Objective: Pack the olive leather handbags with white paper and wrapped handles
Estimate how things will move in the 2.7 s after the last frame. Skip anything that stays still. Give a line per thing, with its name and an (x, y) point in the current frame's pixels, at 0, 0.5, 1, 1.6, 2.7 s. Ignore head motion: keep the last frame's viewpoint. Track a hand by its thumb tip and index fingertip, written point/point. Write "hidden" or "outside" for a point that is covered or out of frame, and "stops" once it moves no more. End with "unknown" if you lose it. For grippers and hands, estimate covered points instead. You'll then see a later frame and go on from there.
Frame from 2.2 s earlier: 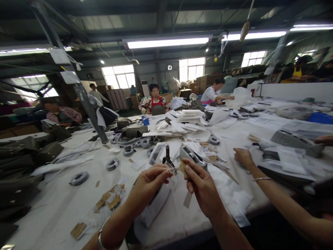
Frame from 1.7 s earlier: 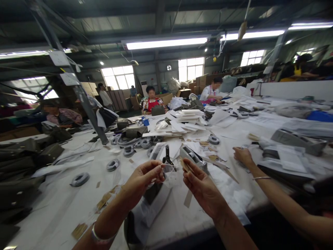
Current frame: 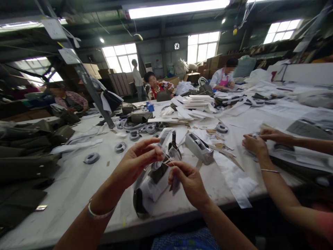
olive handbag with white paper wrapping: (155, 179) (153, 176) (151, 175) stops
brown hang tag with string: (174, 179) (165, 190) (161, 191) (158, 189) (142, 178)
left hand: (156, 152)/(159, 142) (142, 166)/(145, 164) (143, 175)/(144, 176) (129, 175)/(134, 171) (138, 175)/(140, 164)
right hand: (172, 168)/(167, 166) (156, 178)/(154, 181) (152, 178)/(150, 176) (153, 191)/(153, 191) (141, 177)/(133, 158)

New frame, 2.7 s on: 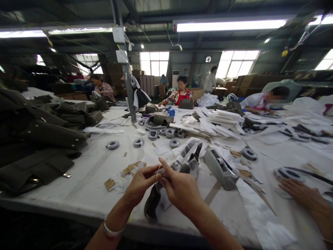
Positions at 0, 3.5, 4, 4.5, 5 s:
olive handbag with gold clasp: (162, 120) (160, 119) (169, 128) (184, 197) (174, 200)
right hand: (165, 179)/(160, 158) (155, 124)/(156, 123) (165, 84)/(167, 87) (186, 134)/(191, 140) (191, 200)/(185, 190)

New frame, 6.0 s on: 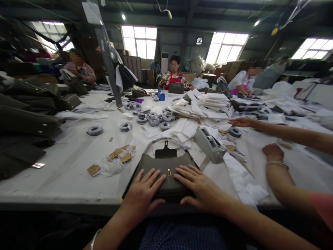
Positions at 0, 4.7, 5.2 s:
olive handbag with gold clasp: (165, 176) (159, 174) (159, 174)
white packing paper sheets: hidden (188, 132) (177, 170)
right hand: (182, 199)/(174, 174) (167, 146)/(164, 143) (198, 158)/(192, 160)

